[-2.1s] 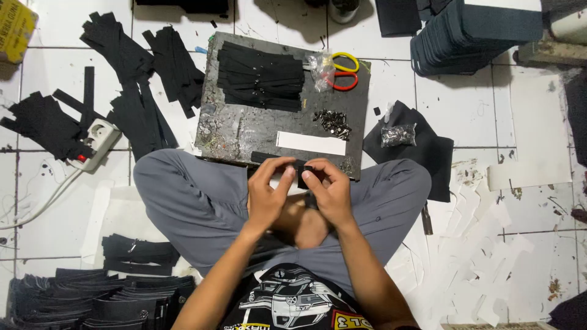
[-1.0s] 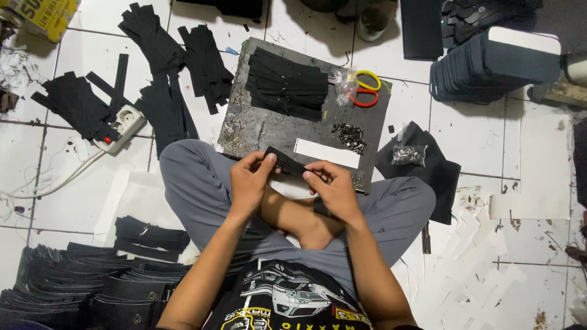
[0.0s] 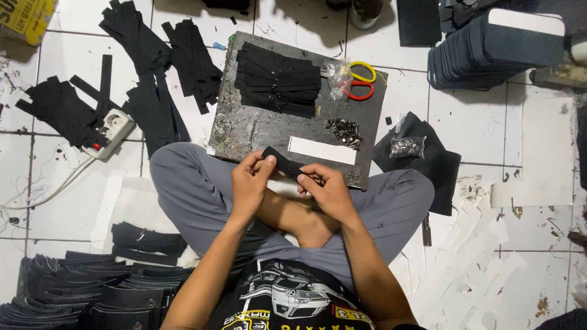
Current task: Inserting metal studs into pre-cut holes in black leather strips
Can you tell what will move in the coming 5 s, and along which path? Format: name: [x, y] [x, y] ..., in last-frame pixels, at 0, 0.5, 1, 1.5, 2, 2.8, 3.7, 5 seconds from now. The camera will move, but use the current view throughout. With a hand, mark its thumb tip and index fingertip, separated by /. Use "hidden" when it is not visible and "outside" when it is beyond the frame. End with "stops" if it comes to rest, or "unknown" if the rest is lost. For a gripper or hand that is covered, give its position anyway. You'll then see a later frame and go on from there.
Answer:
black leather strip: [285, 164] [285, 167] [285, 167] [286, 168] [283, 166] [291, 114] [286, 105] hidden
black leather strip: [316, 161] [316, 161] [316, 161] [316, 161] [316, 161] [316, 161] [316, 161] [316, 188]
left hand: [274, 159]/[276, 156] [282, 171]/[283, 177] [282, 168]/[283, 172] [281, 166]/[283, 174] [278, 160]/[280, 167] [265, 115]/[258, 115] [281, 132]/[283, 109] [304, 195]/[305, 202]
right hand: [302, 177]/[297, 174] [296, 179]/[292, 179] [301, 180]/[298, 173] [299, 180]/[295, 181] [298, 178]/[294, 178] [327, 120]/[331, 105] [355, 190]/[355, 183] [312, 191]/[309, 181]

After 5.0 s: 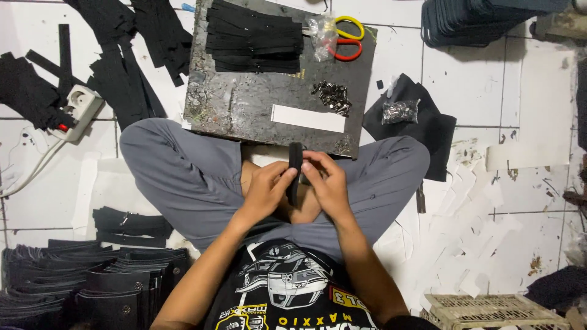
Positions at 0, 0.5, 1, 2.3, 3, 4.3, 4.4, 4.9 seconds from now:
black leather strip: [294, 170] [300, 167] [299, 171] [297, 162] [285, 157] [296, 163] [299, 164] [306, 172]
small metal stud: hidden hidden hidden [342, 116] [341, 160] [324, 161] [323, 160] [314, 171]
left hand: [294, 170]/[296, 178] [296, 164]/[297, 162] [296, 168]/[295, 171] [298, 162]/[300, 158] [289, 154]/[290, 152] [297, 163]/[299, 162] [301, 167]/[301, 163] [306, 170]/[304, 167]
right hand: [302, 166]/[299, 155] [300, 173]/[300, 167] [302, 171]/[301, 165] [337, 121]/[343, 114] [345, 160]/[345, 159] [329, 162]/[326, 153] [328, 161]/[326, 153] [319, 166]/[316, 159]

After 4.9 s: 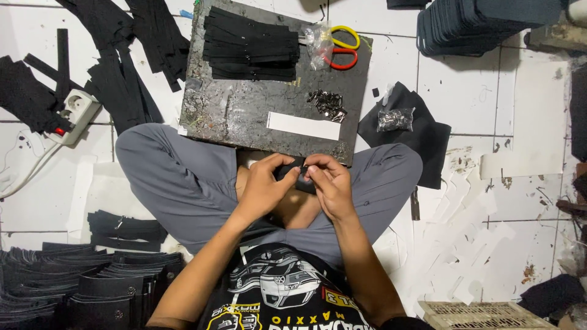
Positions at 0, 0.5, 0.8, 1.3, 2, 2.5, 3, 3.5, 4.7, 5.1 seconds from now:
right hand: [310, 168]/[308, 161] [307, 171]/[307, 167] [304, 175]/[303, 167] [305, 169]/[305, 160] [304, 169]/[302, 166] [302, 173]/[300, 169] [302, 172]/[298, 169] [304, 167]/[300, 160] stops

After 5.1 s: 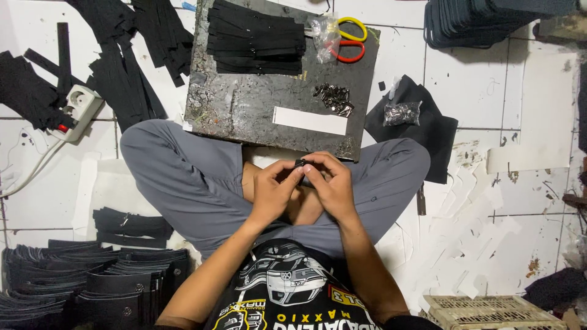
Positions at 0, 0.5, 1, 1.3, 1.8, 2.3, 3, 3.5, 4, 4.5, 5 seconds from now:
black leather strip: [301, 166] [301, 165] [300, 165] [302, 166] [308, 170] [299, 166] [285, 158] [277, 154] [283, 145] [264, 55] hidden
small metal stud: [302, 161] [300, 161] [298, 160] hidden hidden hidden hidden hidden [284, 145] hidden hidden
left hand: [304, 170]/[304, 167] [303, 169]/[303, 167] [299, 169]/[300, 167] [303, 171]/[304, 170] [299, 172]/[302, 166] [291, 155]/[293, 155] [273, 148]/[270, 145] [283, 158]/[278, 159] [247, 134]/[244, 134] [221, 61]/[203, 39] [224, 74]/[214, 59]
right hand: [305, 167]/[302, 162] [304, 165]/[303, 161] [302, 166]/[302, 160] [304, 165]/[304, 164] [310, 163]/[309, 162] [298, 172]/[299, 168] [294, 168]/[291, 165] [290, 168]/[288, 161] [311, 152]/[310, 138] [288, 76]/[291, 19] [270, 76]/[256, 5]

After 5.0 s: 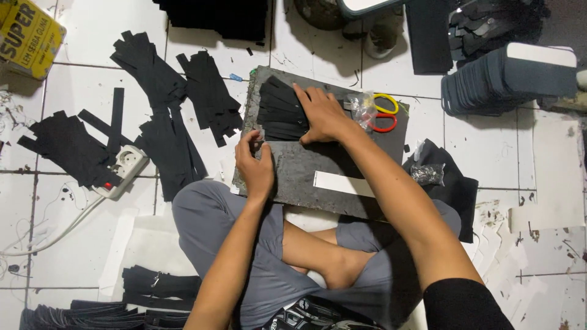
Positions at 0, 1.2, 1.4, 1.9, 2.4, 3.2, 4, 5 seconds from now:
bundle of studded black leather strips: [295, 110] [241, 163] [171, 198] [94, 258] [65, 275] [60, 266] [51, 275] [51, 275]
bundle of plain black leather strips: [171, 151] [171, 151] [171, 151] [171, 151] [171, 151] [171, 151] [178, 150] [118, 151]
left hand: [268, 146]/[260, 134] [273, 164]/[261, 153] [206, 181]/[200, 172] [102, 234]/[94, 241] [80, 248]/[32, 291] [89, 238]/[36, 268] [202, 155]/[161, 141] [140, 153]/[114, 132]
right hand: [304, 144]/[295, 85] [251, 189]/[260, 146] [205, 233]/[192, 174] [194, 228]/[185, 209] [206, 244]/[199, 231] [235, 241]/[228, 228] [270, 221]/[266, 209] [289, 211]/[287, 203]

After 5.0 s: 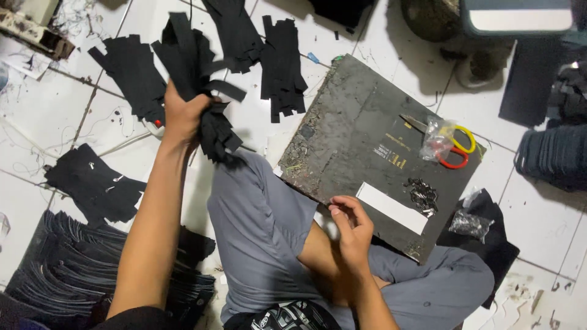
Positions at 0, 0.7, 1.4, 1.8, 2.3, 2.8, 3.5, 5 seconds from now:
bundle of plain black leather strips: [197, 92] [347, 123] [354, 136] [365, 159] [344, 190] [355, 192] [361, 193] [357, 187]
left hand: [216, 101]/[199, 71] [347, 139]/[339, 103] [315, 133]/[332, 116] [287, 147]/[283, 119] [325, 197]/[346, 170] [337, 203]/[355, 164] [341, 202]/[357, 167] [360, 245]/[364, 246]
right hand: [333, 210]/[334, 200] [344, 162]/[358, 147] [338, 133]/[345, 130] [349, 188]/[368, 170] [338, 212]/[355, 174] [360, 219]/[382, 183] [364, 220]/[393, 189] [379, 239]/[379, 233]

